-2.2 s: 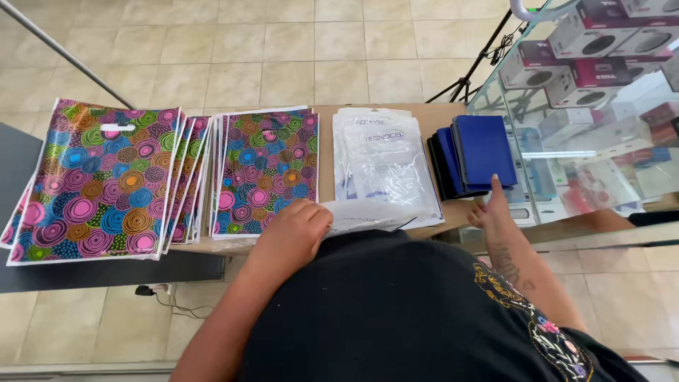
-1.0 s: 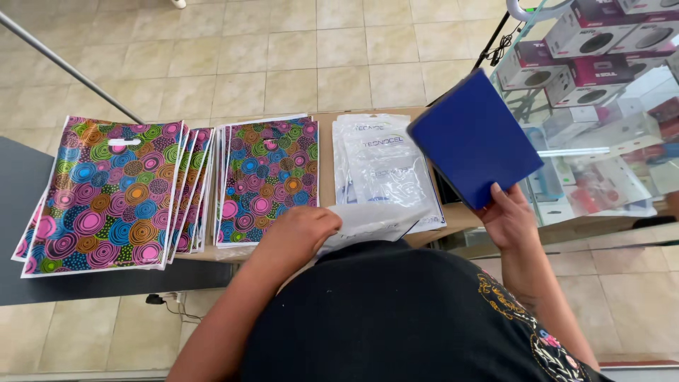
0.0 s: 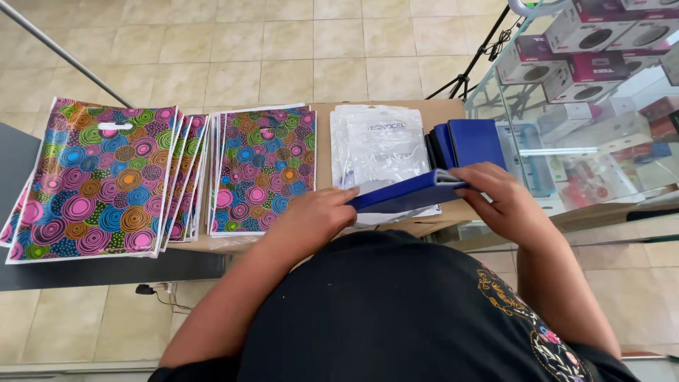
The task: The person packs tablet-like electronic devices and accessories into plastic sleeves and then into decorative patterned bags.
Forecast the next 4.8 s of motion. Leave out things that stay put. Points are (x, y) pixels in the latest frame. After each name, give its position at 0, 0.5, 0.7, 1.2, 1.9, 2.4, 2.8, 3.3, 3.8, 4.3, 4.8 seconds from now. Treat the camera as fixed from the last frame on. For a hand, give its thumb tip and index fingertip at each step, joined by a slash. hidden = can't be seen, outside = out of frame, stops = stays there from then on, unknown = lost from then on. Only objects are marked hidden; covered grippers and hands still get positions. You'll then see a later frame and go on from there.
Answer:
blue tablet case: (408, 194) (398, 203) (393, 207) (383, 216) (372, 222) hidden hidden hidden hidden hidden hidden
white Tecnocel plastic sleeve: (384, 216) (391, 205) (382, 211) (374, 207) (370, 215) (384, 217) (375, 225) (383, 225) stops
left hand: (356, 224)/(350, 222) (351, 217)/(355, 218) (332, 213)/(338, 211) (314, 202)/(319, 178) (313, 208)/(320, 200) (334, 223)/(327, 223) (327, 226)/(318, 229) (343, 235)/(333, 233) (352, 230)/(339, 226) (363, 219)/(359, 212) (373, 221)/(362, 214)
right hand: (459, 191)/(449, 177) (425, 211)/(425, 172) (439, 201)/(437, 198) (439, 189)/(440, 186) (424, 210)/(424, 207) (437, 205)/(435, 204) (425, 220)/(420, 212) (421, 226)/(419, 218) (410, 223)/(408, 217) (402, 217)/(401, 213) (391, 212)/(395, 210)

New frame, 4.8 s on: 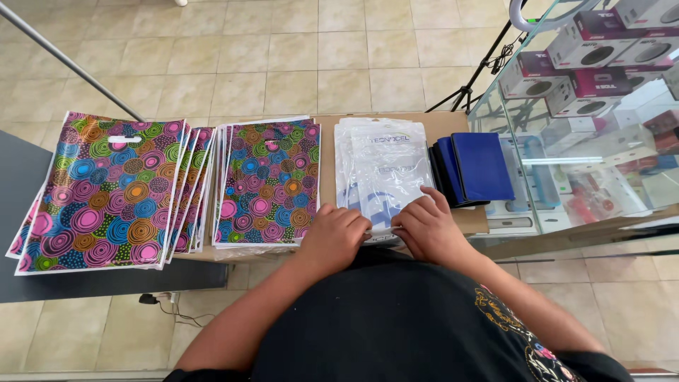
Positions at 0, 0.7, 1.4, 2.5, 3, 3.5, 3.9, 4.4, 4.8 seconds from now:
white Tecnocel plastic sleeve: (382, 236) (378, 236) (377, 234) (376, 238) (376, 235) (371, 233) (375, 236) (381, 221) (404, 195)
left hand: (375, 235)/(363, 228) (365, 233)/(355, 227) (354, 236)/(345, 230) (364, 237)/(357, 234) (363, 235)/(360, 232) (364, 233)/(360, 229) (347, 235)/(342, 238) (377, 211)/(371, 213) (304, 189)/(289, 175)
right hand: (392, 227)/(397, 225) (395, 229)/(397, 225) (394, 231)/(397, 224) (389, 230)/(391, 228) (385, 231)/(390, 227) (376, 230)/(375, 225) (412, 234)/(418, 230) (373, 222)/(362, 213) (409, 208)/(420, 202)

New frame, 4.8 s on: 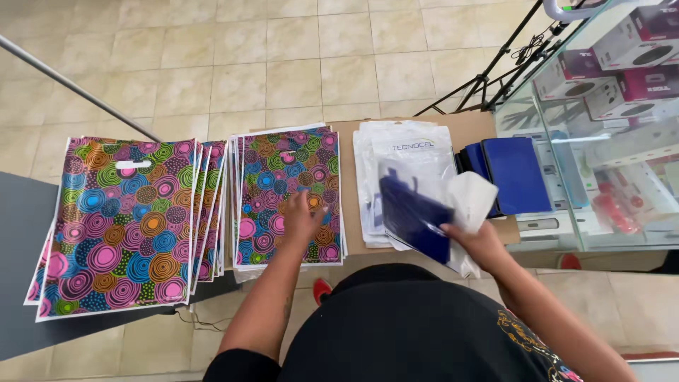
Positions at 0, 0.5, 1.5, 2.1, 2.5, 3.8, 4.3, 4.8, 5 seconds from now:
blue tablet case: (416, 220) (423, 219) (452, 173) (434, 218) (466, 226) hidden hidden hidden hidden
white Tecnocel plastic sleeve: (433, 212) (444, 215) (494, 170) (460, 203) (492, 216) (479, 207) hidden hidden hidden
colorful circle-patterned bag: (290, 196) (295, 201) (328, 190) (348, 214) (368, 220) (411, 196) (409, 185) (432, 214) (426, 211)
left hand: (326, 206)/(308, 190) (303, 150)/(295, 132) (342, 171)/(349, 170) (386, 201)/(389, 203) (403, 204)/(406, 201) (456, 229)/(452, 245) (484, 272)/(474, 286) (317, 215)/(324, 185) (321, 221)/(323, 204)
right hand: (440, 227)/(450, 218) (460, 224)/(469, 206) (506, 222)/(531, 191) (466, 207)/(474, 200) (509, 217)/(510, 211) (448, 221)/(449, 215) (437, 220)/(439, 214) (470, 206)/(472, 199) (478, 193)/(481, 185)

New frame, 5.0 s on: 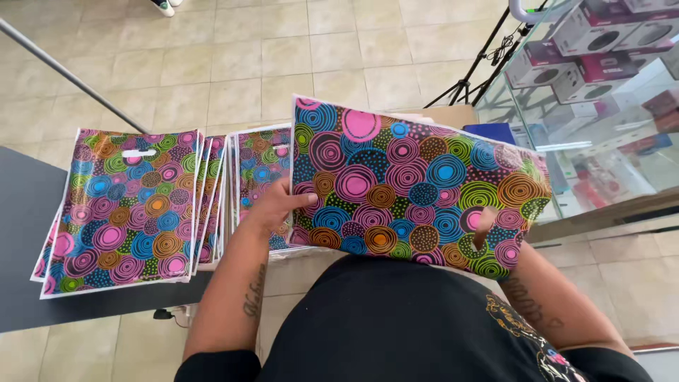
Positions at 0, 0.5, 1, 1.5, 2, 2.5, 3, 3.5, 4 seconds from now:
colorful circle-patterned bag: (416, 186) (369, 179) (101, 205) (127, 204) stops
white Tecnocel plastic sleeve: (405, 174) (405, 174) (405, 174) (405, 174) (405, 174) (415, 181) (417, 171) (410, 150) (458, 192)
left hand: (318, 197)/(320, 182) (280, 215)/(277, 214) (104, 253)/(114, 247) (95, 267)/(58, 289) (232, 208)/(205, 184) (341, 238)/(341, 229) (349, 210)/(345, 202) (330, 117)/(312, 103) (425, 181)/(428, 178)
right hand: (464, 173)/(466, 168) (435, 162)/(439, 153) (415, 188)/(411, 188) (421, 198)/(416, 197) (434, 203)/(436, 196) (448, 217)/(462, 211) (458, 198)/(463, 195) (471, 207)/(479, 201) (473, 206)/(488, 172)

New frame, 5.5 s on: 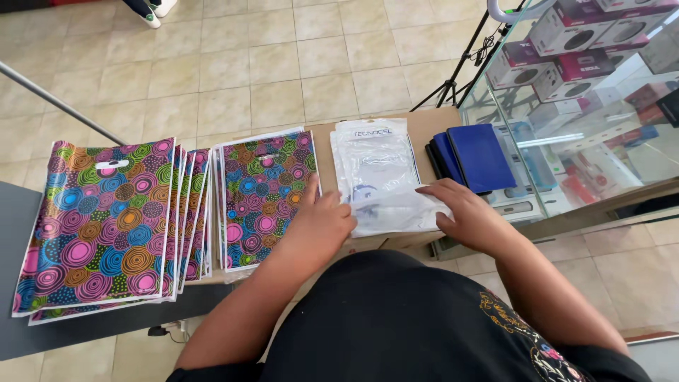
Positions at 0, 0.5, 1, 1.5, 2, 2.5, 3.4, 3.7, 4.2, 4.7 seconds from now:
white Tecnocel plastic sleeve: (395, 210) (393, 212) (396, 225) (399, 216) (404, 218) (418, 208) (395, 224) (389, 234) (400, 238) (400, 242)
blue tablet case: (482, 158) (482, 158) (479, 156) (484, 173) (438, 208) (409, 221) (388, 238) hidden hidden hidden
left hand: (348, 234)/(348, 224) (351, 226)/(344, 221) (350, 242)/(344, 244) (353, 234)/(354, 234) (353, 236)/(356, 232) (373, 237)/(374, 235) (323, 229)/(330, 229) (326, 245)/(318, 219) (334, 246)/(337, 239) (350, 253)/(349, 246)
right hand: (440, 214)/(417, 190) (483, 161)/(488, 160) (481, 169)/(477, 190) (496, 191)/(504, 188) (504, 214)/(496, 191) (429, 238)/(422, 204) (453, 214)/(455, 212) (459, 215)/(458, 212) (452, 226)/(452, 224) (442, 235)/(442, 233)

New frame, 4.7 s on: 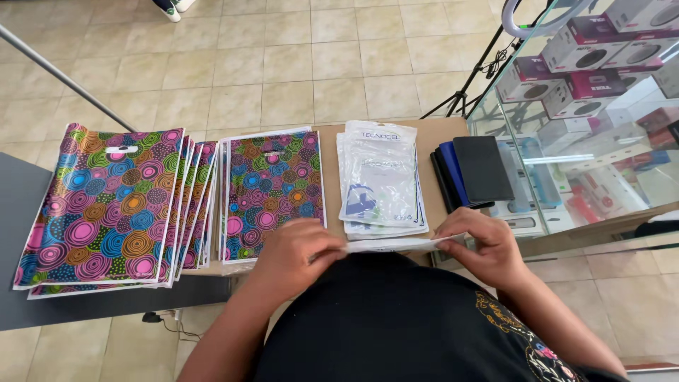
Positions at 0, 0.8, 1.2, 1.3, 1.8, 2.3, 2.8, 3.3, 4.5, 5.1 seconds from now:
white Tecnocel plastic sleeve: (390, 244) (392, 240) (395, 243) (396, 243) (398, 249) (396, 248) (409, 240) (417, 164) (109, 202) (117, 204)
blue tablet case: hidden hidden hidden hidden hidden hidden (408, 245) (408, 186) (114, 220) (123, 221)
left hand: (344, 253)/(343, 246) (353, 239)/(347, 238) (371, 243)/(362, 241) (375, 243)/(367, 241) (394, 253)/(388, 245) (368, 248)/(355, 247) (329, 234)/(327, 230) (340, 247)/(339, 226) (96, 250)/(46, 278) (75, 239)/(36, 250)
right hand: (437, 243)/(437, 241) (413, 243)/(414, 239) (404, 247)/(407, 241) (405, 244)/(407, 240) (395, 250)/(400, 246) (420, 247)/(419, 246) (452, 223)/(450, 222) (455, 176)/(470, 183) (406, 171)/(405, 164) (415, 194)/(415, 190)

